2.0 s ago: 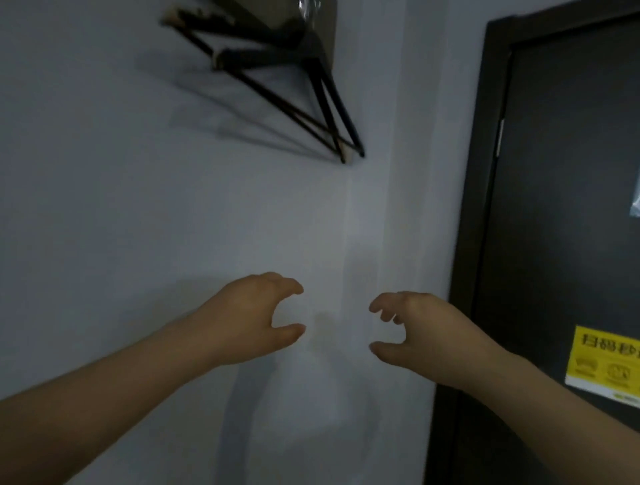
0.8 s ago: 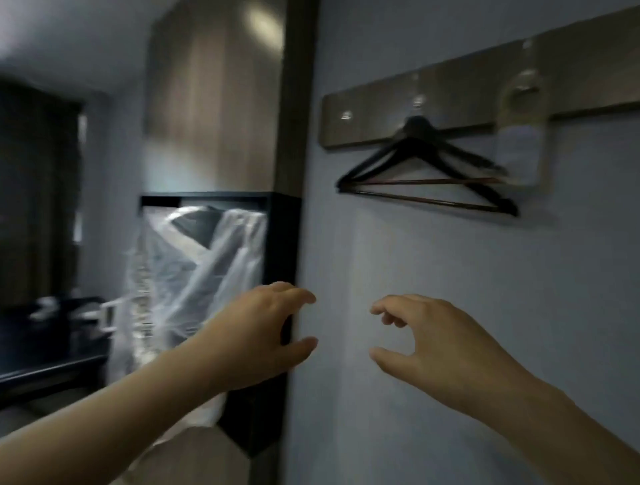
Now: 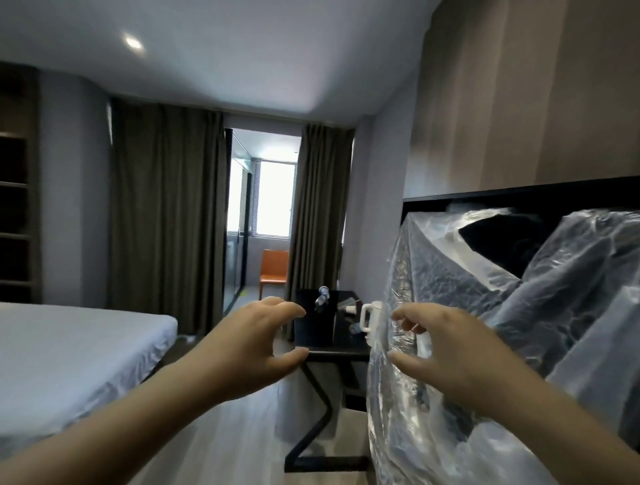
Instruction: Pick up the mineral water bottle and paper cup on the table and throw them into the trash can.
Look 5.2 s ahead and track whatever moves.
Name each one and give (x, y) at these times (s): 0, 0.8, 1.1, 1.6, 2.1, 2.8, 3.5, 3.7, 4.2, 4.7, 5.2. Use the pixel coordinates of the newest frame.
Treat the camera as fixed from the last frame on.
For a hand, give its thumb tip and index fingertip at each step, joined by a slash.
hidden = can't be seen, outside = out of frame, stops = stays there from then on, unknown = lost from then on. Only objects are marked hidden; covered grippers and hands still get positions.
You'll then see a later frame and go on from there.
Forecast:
left hand: (317, 349)/(318, 303) (282, 281)/(283, 268) (275, 276)/(278, 264) (280, 264)/(282, 257) (284, 264)/(288, 259) (297, 266)/(301, 264) (316, 274)/(321, 273) (318, 275)/(322, 275) (320, 282)/(325, 283) (323, 291)/(327, 291) (325, 299)/(328, 297)
right hand: (382, 352)/(381, 308) (316, 289)/(318, 276) (305, 283)/(309, 273) (303, 271)/(306, 265) (301, 272)/(305, 268) (308, 274)/(314, 272) (324, 279)/(330, 278) (326, 280)/(331, 280) (327, 283)/(334, 284) (335, 291)/(341, 293) (344, 302)/(353, 302)

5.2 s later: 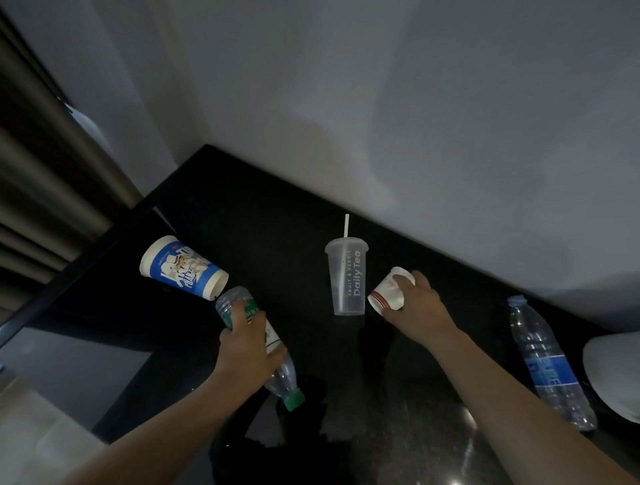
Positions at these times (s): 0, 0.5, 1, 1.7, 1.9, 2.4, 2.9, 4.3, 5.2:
green-label water bottle: (263, 343) (258, 351) (250, 353) (248, 348) (247, 348) (246, 348) (246, 346) (247, 343) (241, 336)
small white paper cup: (390, 290) (387, 304) (389, 303) (391, 303) (393, 303) (382, 255) (386, 264) (376, 277) (385, 299)
left hand: (286, 347)/(265, 311) (282, 368)/(278, 325) (267, 374)/(264, 308) (262, 374)/(267, 308) (260, 375)/(265, 307) (259, 372)/(262, 302) (258, 370)/(260, 301) (256, 370)/(261, 300) (265, 340)/(230, 279)
right hand: (383, 310)/(396, 273) (384, 316)/(393, 287) (385, 304)/(412, 286) (372, 314)/(426, 282) (374, 314)/(429, 290) (355, 272)/(393, 244) (354, 276)/(393, 266) (346, 291)/(384, 281) (357, 322)/(392, 300)

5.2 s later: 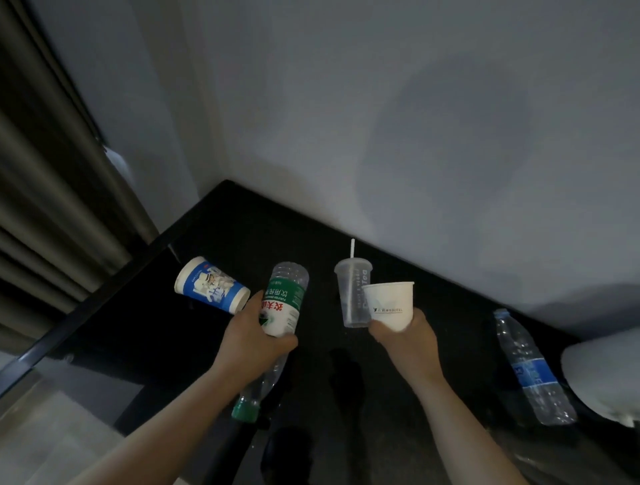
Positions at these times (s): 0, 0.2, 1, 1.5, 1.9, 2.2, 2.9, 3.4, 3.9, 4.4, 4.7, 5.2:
green-label water bottle: (273, 335) (298, 307) hidden hidden hidden hidden hidden hidden hidden hidden hidden outside
small white paper cup: (390, 306) (438, 313) hidden hidden hidden hidden hidden hidden hidden hidden hidden outside
left hand: (297, 335)/(264, 287) (319, 307)/(303, 255) unknown
right hand: (371, 320)/(397, 304) (406, 328)/(435, 320) unknown

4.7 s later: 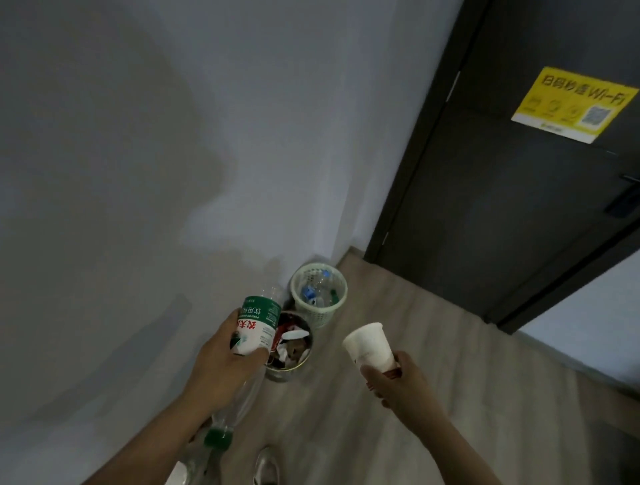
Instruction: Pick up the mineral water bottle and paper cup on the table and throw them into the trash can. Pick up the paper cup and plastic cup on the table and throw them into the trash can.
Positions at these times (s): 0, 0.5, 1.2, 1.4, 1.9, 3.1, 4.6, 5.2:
green-label water bottle: (246, 362) (260, 296) (268, 321) (272, 318) (287, 304) (321, 273) hidden hidden
small white paper cup: (370, 350) (322, 311) (298, 336) (299, 339) (290, 337) (290, 337) hidden hidden
left hand: (264, 352)/(256, 314) (272, 303)/(262, 280) (276, 331)/(260, 314) (279, 328)/(267, 313) (291, 314)/(282, 300) (312, 287)/(306, 284) outside unknown
right hand: (361, 369)/(377, 364) (321, 317)/(337, 316) (296, 338)/(308, 338) (295, 343)/(305, 342) (304, 340)/(307, 343) (347, 301)/(351, 299) outside unknown

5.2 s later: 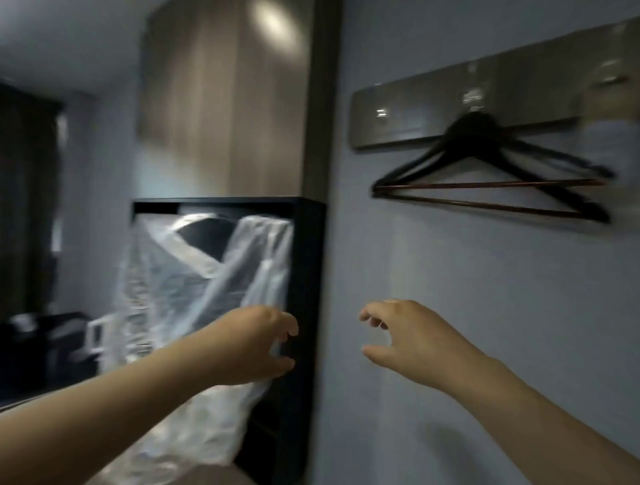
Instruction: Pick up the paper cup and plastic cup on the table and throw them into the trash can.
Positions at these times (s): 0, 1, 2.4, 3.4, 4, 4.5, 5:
blue and white paper cup: hidden (15, 323) (15, 323) (15, 323) (15, 323) (18, 322) (22, 336)
clear plastic cup with straw: hidden (58, 329) (58, 329) (58, 329) (58, 329) (58, 330) (69, 343)
left hand: (297, 360)/(304, 331) outside outside outside outside (10, 312)/(19, 310) (16, 326)/(33, 321)
right hand: (360, 340)/(353, 309) (49, 328)/(45, 316) outside outside (22, 301)/(31, 300) (45, 313)/(57, 314) (53, 328)/(75, 324)

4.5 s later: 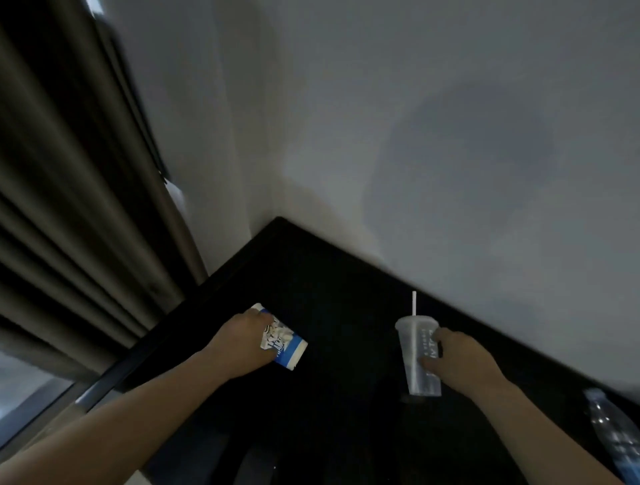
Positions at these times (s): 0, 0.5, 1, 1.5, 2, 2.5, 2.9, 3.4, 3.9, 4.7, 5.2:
blue and white paper cup: (277, 337) (278, 339) (300, 325) (427, 361) outside hidden hidden hidden hidden hidden hidden
clear plastic cup with straw: (420, 355) (421, 353) (430, 354) outside hidden hidden hidden hidden hidden hidden hidden
left hand: (277, 349)/(274, 319) (280, 347)/(295, 311) (314, 343)/(311, 307) (472, 378)/(453, 356) unknown
right hand: (420, 356)/(431, 336) (399, 349)/(434, 320) (415, 352)/(445, 329) outside unknown

